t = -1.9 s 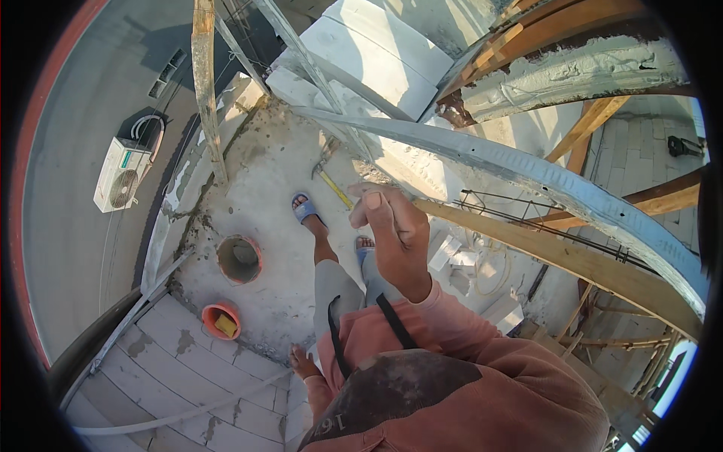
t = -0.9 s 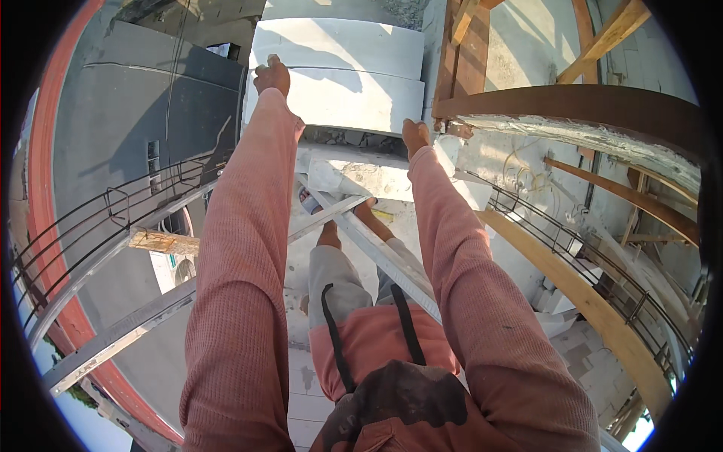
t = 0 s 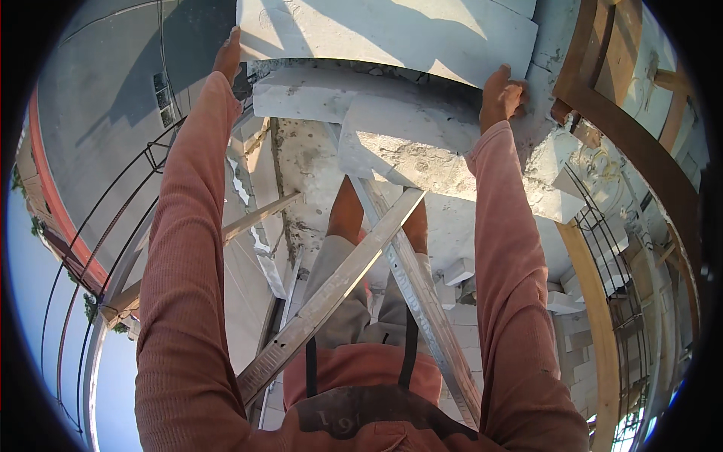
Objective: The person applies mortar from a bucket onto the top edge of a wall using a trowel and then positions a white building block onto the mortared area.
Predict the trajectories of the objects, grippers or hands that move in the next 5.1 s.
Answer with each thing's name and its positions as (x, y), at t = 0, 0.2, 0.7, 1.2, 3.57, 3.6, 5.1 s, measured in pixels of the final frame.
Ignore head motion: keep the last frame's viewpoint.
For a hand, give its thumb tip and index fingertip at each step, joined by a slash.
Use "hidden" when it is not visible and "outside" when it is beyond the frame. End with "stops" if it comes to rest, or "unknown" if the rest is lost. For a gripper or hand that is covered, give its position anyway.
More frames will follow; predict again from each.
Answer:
white building block: (382, 34) (375, 34) (378, 36) (368, 39) hidden hidden (363, 391)
left hand: (240, 22)/(242, 33) (228, 24)/(237, 37) (226, 26)/(240, 32) (203, 38)/(214, 47) unknown
right hand: (505, 61)/(517, 80) (499, 52)/(517, 81) (502, 78)/(503, 97) (508, 67)/(513, 92) unknown

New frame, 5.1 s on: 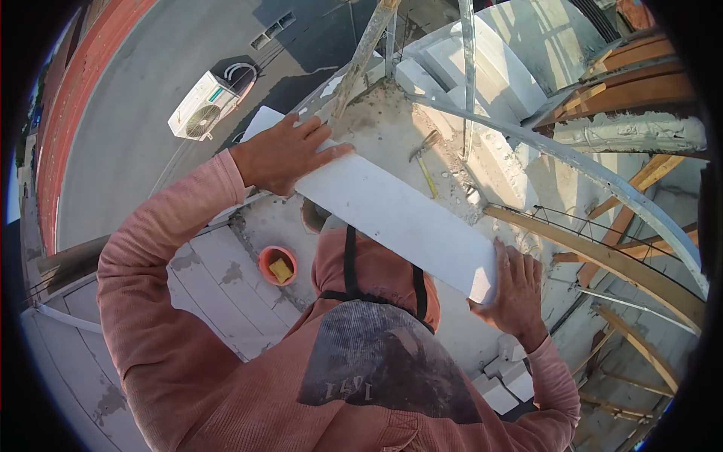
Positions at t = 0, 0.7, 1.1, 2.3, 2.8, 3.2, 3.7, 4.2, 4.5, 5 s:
white building block: (378, 209) (243, 94) (275, 71) (330, 80) (328, 77) (333, 78) (346, 74) (356, 67) stops
left hand: (292, 178)/(349, 144) (199, 156)/(194, 113) (234, 114)/(229, 82) (295, 108)/(283, 85) (291, 112)/(289, 82) (291, 119)/(287, 91) (303, 110)/(296, 82) (331, 73)/(324, 58) (350, 57)/(347, 56) (350, 58)/(350, 53)
right hand: (478, 296)/(504, 234) (313, 57)/(276, 38) (324, 38)/(296, 26) (370, 49)/(347, 38) (375, 50)/(355, 41) (295, 60)/(300, 61) (386, 74)/(382, 84) (384, 66)/(367, 76) (382, 58)/(363, 61) (374, 64)/(366, 60)

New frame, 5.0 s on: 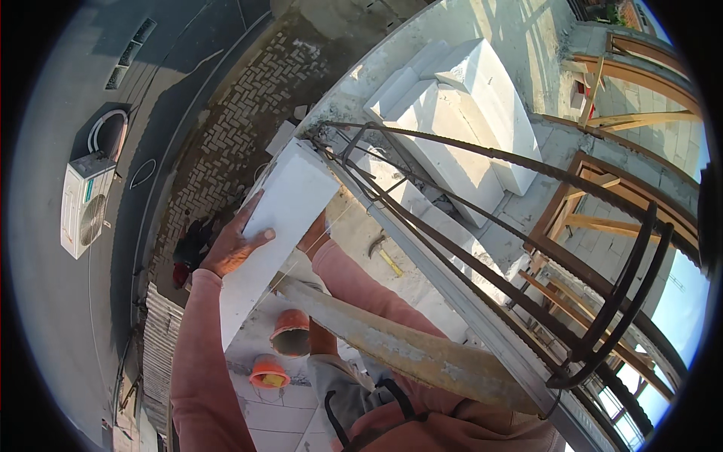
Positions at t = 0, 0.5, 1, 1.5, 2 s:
white building block: (278, 221) (283, 221) (282, 223) (290, 219) (253, 246)
left hand: (275, 232)/(260, 188) (277, 218)/(266, 179) (280, 217)/(269, 180) (291, 210)/(282, 173) (236, 255)/(234, 231)
right hand: (309, 185)/(291, 175) (319, 177)/(296, 167) (305, 185)/(292, 169) (319, 174)/(305, 165) (333, 231)/(322, 222)

